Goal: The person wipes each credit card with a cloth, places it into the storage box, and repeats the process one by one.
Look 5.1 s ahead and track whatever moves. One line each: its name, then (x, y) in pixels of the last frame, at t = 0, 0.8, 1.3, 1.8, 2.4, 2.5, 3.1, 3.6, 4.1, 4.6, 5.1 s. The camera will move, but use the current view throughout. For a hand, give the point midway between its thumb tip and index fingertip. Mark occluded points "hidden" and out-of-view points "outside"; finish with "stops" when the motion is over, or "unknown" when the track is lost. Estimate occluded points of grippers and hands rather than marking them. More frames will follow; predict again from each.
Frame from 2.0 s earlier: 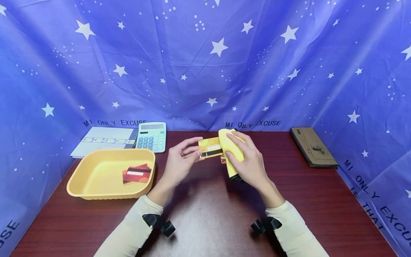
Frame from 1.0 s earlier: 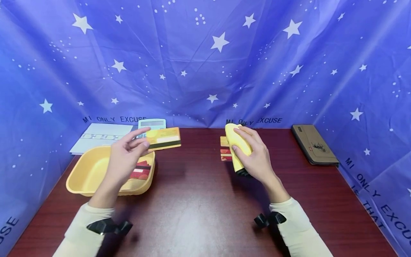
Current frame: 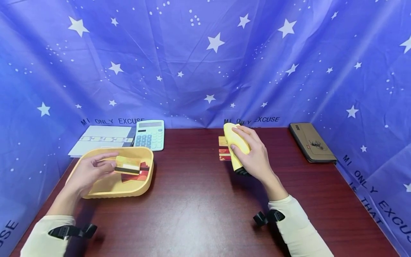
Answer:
yellow cleaning cloth: (237, 148) (237, 147) (243, 145) (251, 142) (256, 141) (256, 141) (255, 141) (254, 142) (254, 142) (253, 142) (247, 144)
yellow credit card: (128, 166) (135, 173) stops
red credit card: (225, 154) (225, 154) (225, 154) (225, 154) (225, 154) (225, 154) (230, 155) (229, 155) (227, 155) (221, 156) (208, 149)
left hand: (119, 160) (118, 160) (165, 150) (210, 152) (223, 152) (224, 151) (226, 154) (226, 155) (224, 156) (220, 154) (207, 146)
right hand: (235, 138) (236, 138) (242, 135) (250, 131) (256, 129) (256, 129) (255, 129) (254, 130) (253, 130) (252, 131) (245, 133)

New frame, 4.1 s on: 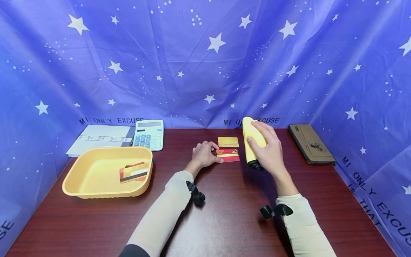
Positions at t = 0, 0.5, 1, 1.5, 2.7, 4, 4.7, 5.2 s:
yellow cleaning cloth: (254, 142) (253, 143) (247, 144) (237, 148) (225, 155) (227, 154) (236, 150) (235, 149)
red credit card: (228, 155) (223, 155) (213, 146) (206, 146) (207, 145) (208, 147) (205, 141) (205, 144)
left hand: (224, 156) (219, 154) (207, 146) (199, 144) (202, 144) (203, 145) (196, 141) (195, 143)
right hand: (253, 131) (252, 132) (245, 134) (236, 139) (222, 147) (224, 146) (234, 141) (234, 141)

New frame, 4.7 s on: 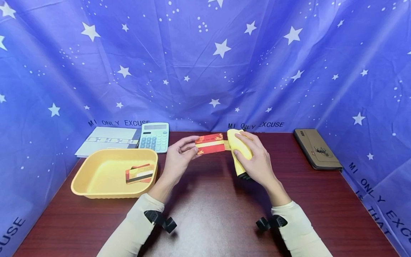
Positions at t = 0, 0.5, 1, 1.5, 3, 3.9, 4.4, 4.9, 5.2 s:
yellow cleaning cloth: (240, 153) (240, 152) (239, 153) (238, 154) (237, 154) (230, 157) (224, 160) (222, 161) (226, 159)
red credit card: (210, 143) (210, 146) (205, 140) (204, 138) (207, 143) (212, 147) (208, 150) (208, 155) (210, 150)
left hand: (201, 144) (200, 145) (197, 141) (196, 141) (199, 142) (207, 146) (211, 148) stops
right hand: (238, 144) (238, 144) (238, 145) (237, 145) (235, 146) (227, 151) (221, 155) (219, 157) (223, 153)

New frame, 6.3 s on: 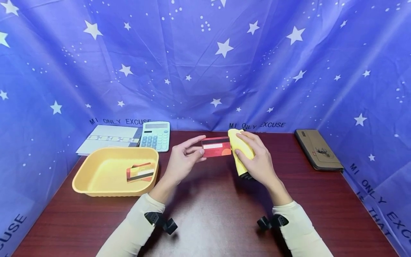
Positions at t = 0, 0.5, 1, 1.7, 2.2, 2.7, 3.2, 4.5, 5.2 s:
yellow cleaning cloth: (241, 153) (242, 153) (242, 153) (242, 153) (242, 153) (242, 153) (246, 151) (265, 143) (267, 143)
red credit card: (216, 146) (197, 143) (159, 149) (135, 159) (138, 166) (141, 170) stops
left hand: (207, 144) (186, 140) (148, 146) (124, 155) (128, 159) (126, 159) (163, 149) (228, 144) (229, 145)
right hand: (240, 144) (240, 144) (241, 144) (240, 144) (241, 144) (241, 144) (244, 142) (265, 133) (267, 132)

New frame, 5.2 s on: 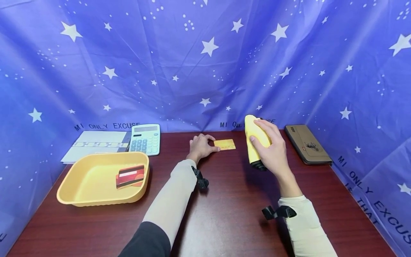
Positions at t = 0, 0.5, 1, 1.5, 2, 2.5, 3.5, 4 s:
yellow cleaning cloth: (256, 141) (255, 141) (254, 141) (249, 143) (239, 147) (228, 153) (216, 161) (208, 166)
yellow credit card: (225, 144) (223, 145) (222, 145) (214, 144) (196, 144) (192, 147) (196, 152) (192, 158)
left hand: (220, 145) (219, 145) (218, 145) (209, 145) (190, 144) (183, 147) (193, 151) (196, 152)
right hand: (256, 130) (255, 130) (255, 131) (248, 133) (238, 138) (225, 144) (212, 154) (204, 161)

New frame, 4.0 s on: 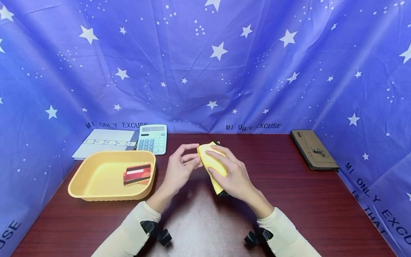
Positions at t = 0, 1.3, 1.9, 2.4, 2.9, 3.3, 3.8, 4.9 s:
yellow cleaning cloth: (214, 167) (231, 157) (232, 157) (232, 157) (231, 157) (231, 157) (232, 157) (226, 160)
yellow credit card: (199, 158) (204, 150) (201, 150) (199, 147) (199, 147) (201, 149) (198, 148) (203, 151)
left hand: (202, 153) (195, 148) (191, 148) (191, 147) (190, 149) (192, 151) (189, 145) (196, 150)
right hand: (210, 162) (230, 148) (231, 148) (231, 148) (230, 149) (230, 149) (230, 149) (223, 153)

